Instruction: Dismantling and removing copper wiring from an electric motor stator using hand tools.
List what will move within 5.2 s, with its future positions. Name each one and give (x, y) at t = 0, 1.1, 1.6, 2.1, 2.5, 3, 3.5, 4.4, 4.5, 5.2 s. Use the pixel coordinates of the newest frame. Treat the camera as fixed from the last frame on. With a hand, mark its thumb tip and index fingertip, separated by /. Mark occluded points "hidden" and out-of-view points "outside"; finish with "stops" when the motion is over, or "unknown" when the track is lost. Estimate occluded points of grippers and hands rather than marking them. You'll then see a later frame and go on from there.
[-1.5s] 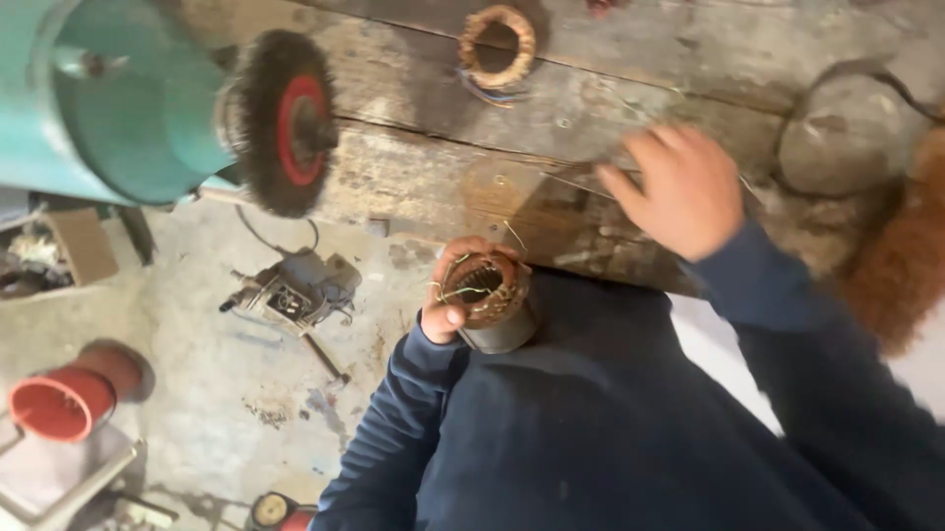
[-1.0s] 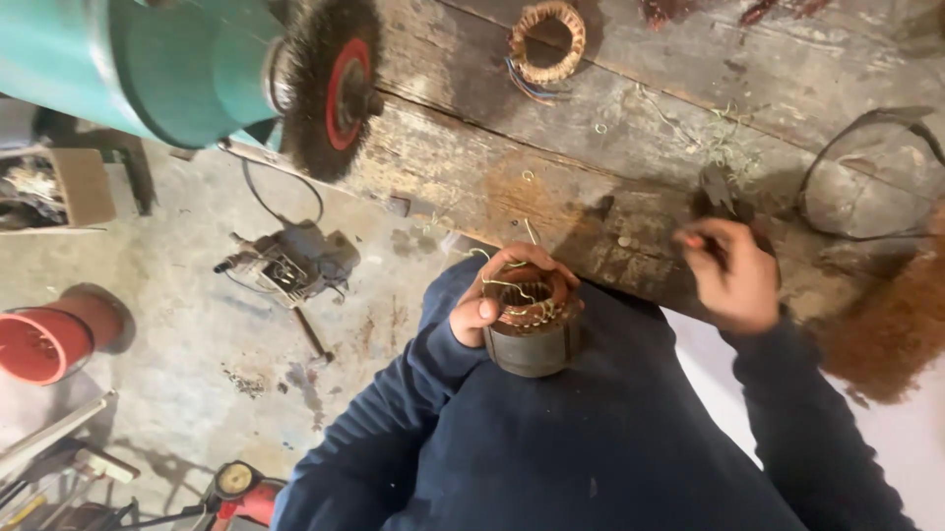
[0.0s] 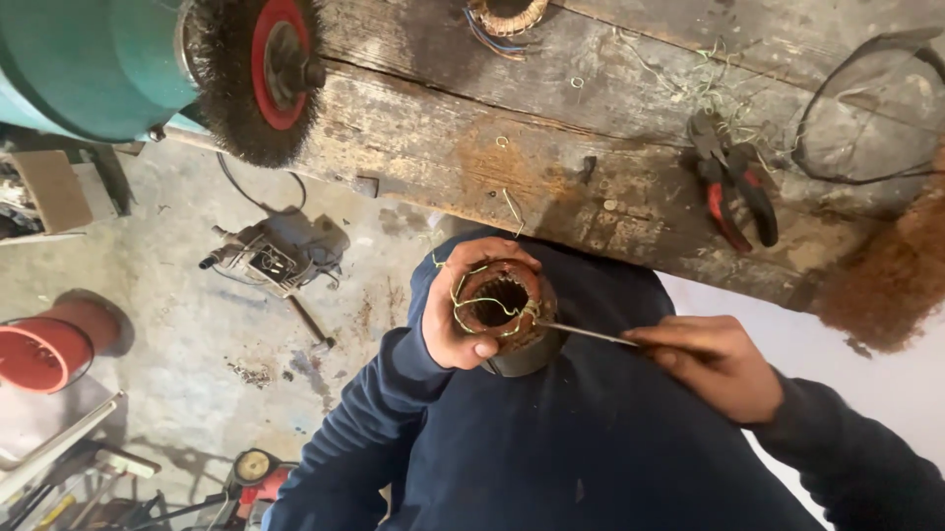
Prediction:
motor stator with copper windings: (508, 316) (504, 308) (455, 252) (487, 278) (492, 290) (496, 310) (494, 301) (494, 309) (492, 306) (491, 318)
screwdriver with black and orange handle: (635, 344) (624, 185) (621, 165) (621, 165) (621, 165) (621, 165) (624, 179) (639, 291) (647, 293) (629, 271)
pale green lacing string: (475, 298) (464, 281) (427, 247) (484, 248) (576, 216) (526, 234) (485, 249) (502, 263) (501, 261) (512, 272)
left hand: (495, 353)/(506, 248) (492, 354)/(490, 201) (478, 295)/(416, 134) (493, 312)/(489, 188) (499, 328)/(508, 225) (481, 317)/(501, 206) (444, 294)/(512, 207) (463, 289)/(566, 242) (462, 289)/(561, 243) (473, 287)/(577, 264)
right hand: (656, 358)/(635, 335) (629, 200)/(640, 178) (482, 289)/(489, 267) (530, 263)/(545, 286) (628, 221)/(643, 244) (282, 252)/(307, 241) (631, 207)/(646, 170) (659, 295)/(641, 264) (664, 305)/(651, 269) (646, 276)/(622, 249)

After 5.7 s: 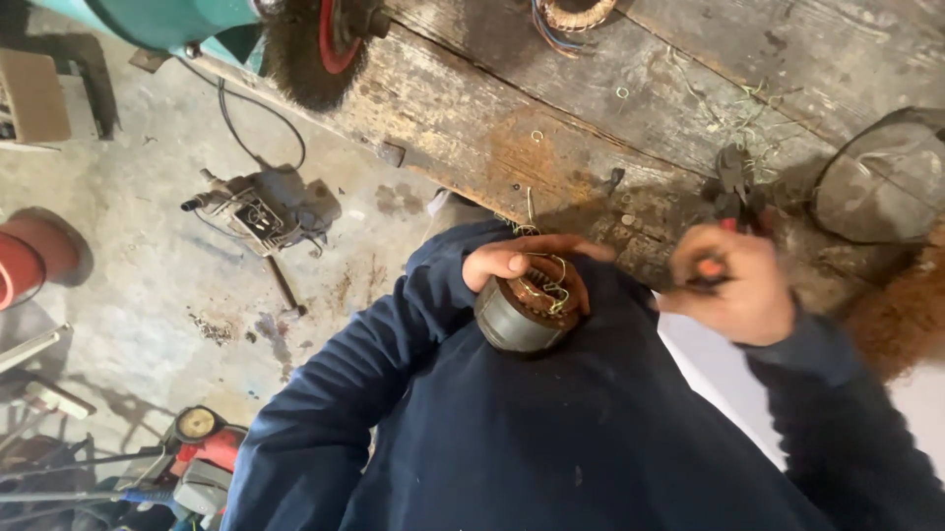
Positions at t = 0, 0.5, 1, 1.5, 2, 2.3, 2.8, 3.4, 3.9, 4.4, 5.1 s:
motor stator with copper windings: (527, 307) (526, 307) (531, 305) (536, 306) (524, 302) (532, 305) (537, 315) (544, 329) stops
screwdriver with black and orange handle: (703, 276) (594, 282) (570, 269) (524, 240) (658, 309) (629, 340) (632, 342) (610, 342) (633, 358) stops
pale green lacing string: (552, 268) (554, 258) (564, 281) (548, 261) (537, 251) (540, 254) (540, 271) (533, 288) (532, 281) (532, 281) (539, 280)
left hand: (519, 265)/(607, 261) (526, 254)/(604, 247) (526, 248)/(596, 241) (526, 254)/(579, 241) (496, 251)/(583, 221) (499, 255)/(582, 224) (518, 290)/(576, 231) (513, 318)/(573, 246) (510, 309)/(571, 252) (511, 308)/(571, 257) (528, 319)/(585, 261)
right hand: (658, 303)/(677, 274) (577, 304)/(575, 285) (592, 270)/(600, 253) (557, 235)/(554, 221) (664, 345)/(663, 303) (655, 378)/(634, 332) (665, 380)/(636, 332) (637, 374)/(606, 334) (665, 398)/(635, 348) stops

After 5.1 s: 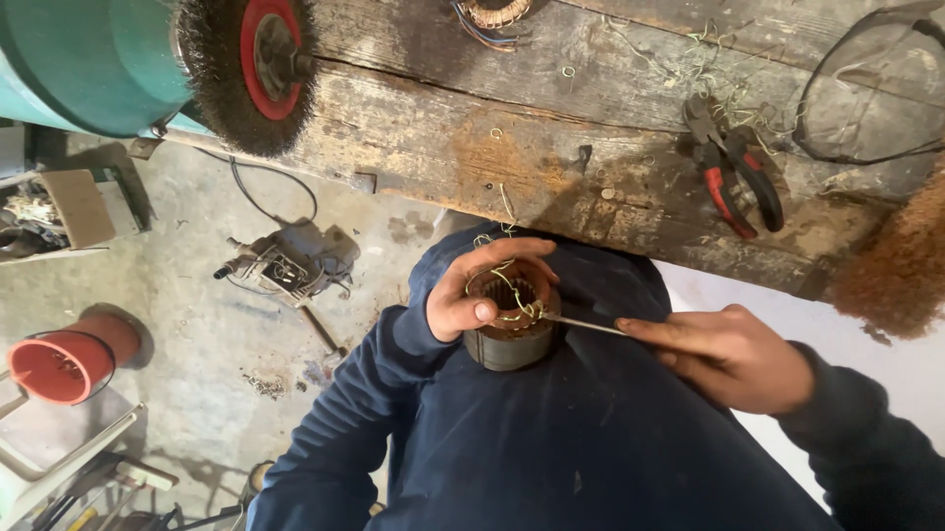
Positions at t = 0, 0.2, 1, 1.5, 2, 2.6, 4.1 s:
motor stator with copper windings: (511, 317) (506, 314) (511, 317) (509, 321) (504, 310) (485, 299) (485, 290)
screwdriver with black and orange handle: (625, 332) (627, 330) (619, 342) (617, 334) (602, 320) (635, 197) (599, 169)
pale green lacing string: (499, 273) (492, 271) (484, 281) (485, 284) (463, 293) (449, 284) (591, 289)
left hand: (488, 313)/(547, 245) (493, 320)/(538, 231) (480, 319)/(513, 229) (491, 335)/(529, 234) (469, 338)/(472, 216) (455, 326)/(452, 192) (472, 334)/(491, 194)
right hand: (664, 360)/(624, 319) (663, 361)/(621, 321) (657, 365)/(617, 321) (647, 359)/(614, 321) (623, 338)/(596, 308) (633, 217)/(643, 191) (718, 366)/(735, 351)

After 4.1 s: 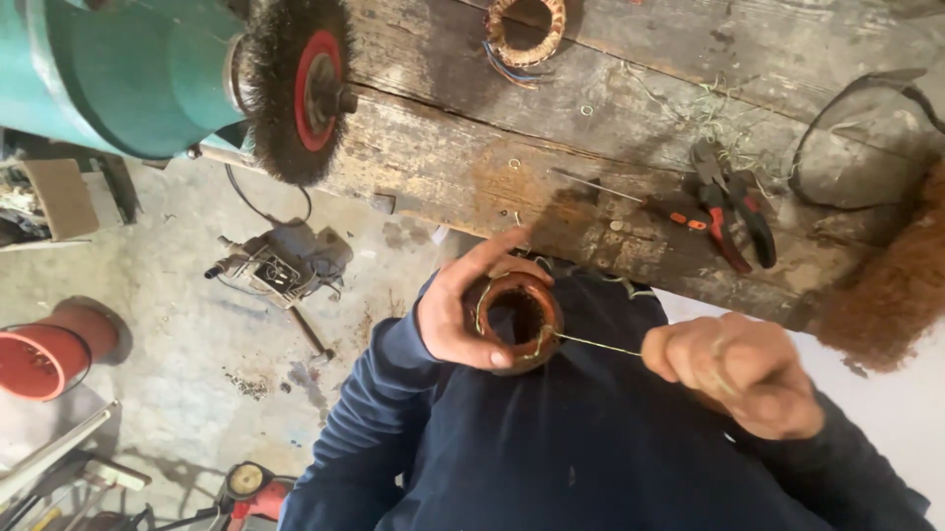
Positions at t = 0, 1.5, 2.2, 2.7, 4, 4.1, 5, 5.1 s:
motor stator with copper windings: (517, 322) (495, 329) (503, 336) (512, 336) (526, 373) (522, 370) (516, 357) (517, 359)
red and black cutting pliers: (728, 204) (728, 204) (818, 238) (682, 196) (689, 175) stops
pale green lacing string: (620, 324) (522, 242) (528, 247) (530, 245) (582, 308) (585, 316) (514, 230) (522, 246)
left hand: (505, 366)/(522, 228) (438, 284)/(520, 279) (467, 274)/(544, 297) (485, 275)/(553, 295) (519, 342)/(572, 339) (510, 337)/(567, 334) (472, 345)/(512, 338) (469, 348)/(510, 337)
right hand: (750, 408)/(758, 391) (675, 255)/(718, 208) (795, 245)/(801, 201) (651, 219)/(696, 163) (662, 240)/(647, 261) (679, 291)/(671, 301) (580, 348)/(580, 321) (569, 344)/(568, 317)

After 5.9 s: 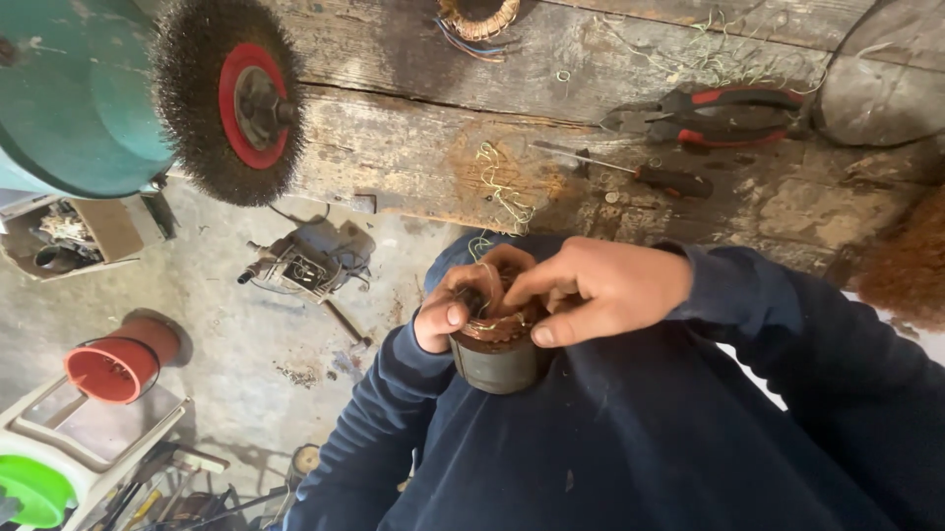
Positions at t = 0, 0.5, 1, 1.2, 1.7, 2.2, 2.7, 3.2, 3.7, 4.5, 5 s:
motor stator with copper windings: (499, 342) (493, 344) (493, 326) (491, 324) (489, 323) (491, 333) (489, 337) (493, 344) (483, 341) (496, 347) (493, 359)
screwdriver with black and orange handle: (629, 170) (629, 170) (629, 170) (629, 170) (626, 173) (623, 310) (629, 321) (618, 327) (610, 334) (627, 346) (613, 344)
left hand: (455, 317)/(490, 319) (445, 318)/(484, 317) (446, 283)/(518, 254) (440, 280)/(524, 257) (437, 277)/(517, 270) (441, 314)/(512, 289) (445, 321)/(513, 296) (448, 324)/(521, 303) (432, 327)/(504, 301) (440, 339)/(517, 318) (444, 358)/(516, 330)
right hand: (542, 342)/(512, 316) (528, 329)/(509, 329) (543, 319)/(504, 292) (584, 245)/(571, 216) (647, 197)/(640, 161) (656, 320)/(632, 303) (657, 328)/(640, 321) (650, 335)/(621, 316) (655, 348)/(623, 325) (662, 361)/(640, 340) (658, 354)/(622, 336)

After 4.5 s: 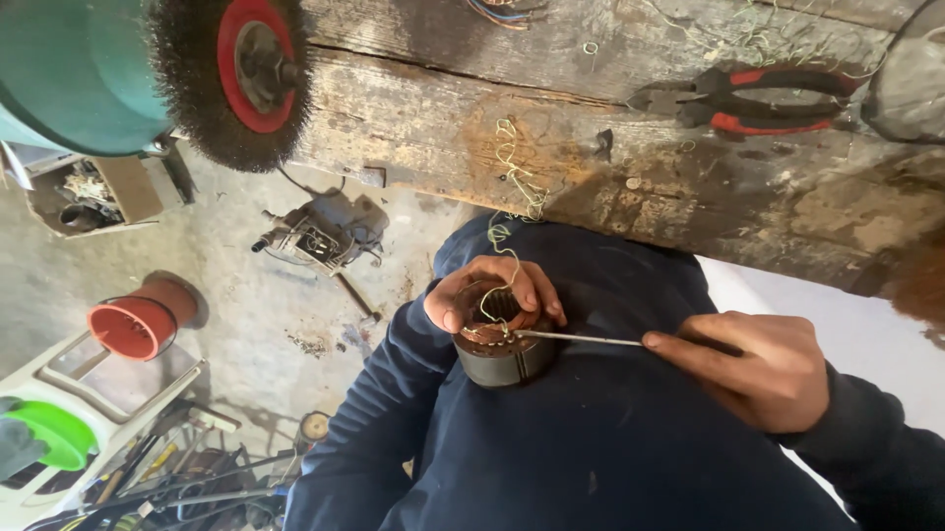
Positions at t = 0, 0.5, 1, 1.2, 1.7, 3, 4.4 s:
left hand: (446, 325)/(527, 308) (449, 345)/(525, 320) (448, 331)/(521, 295) (452, 342)/(526, 298) (459, 355)/(542, 292) (463, 343)/(541, 300) (448, 307)/(533, 273)
right hand: (675, 361)/(654, 338) (672, 352)/(635, 332) (694, 360)/(654, 340) (695, 367)/(655, 340) (687, 355)/(655, 331) (681, 347)/(654, 329) (690, 360)/(646, 333)

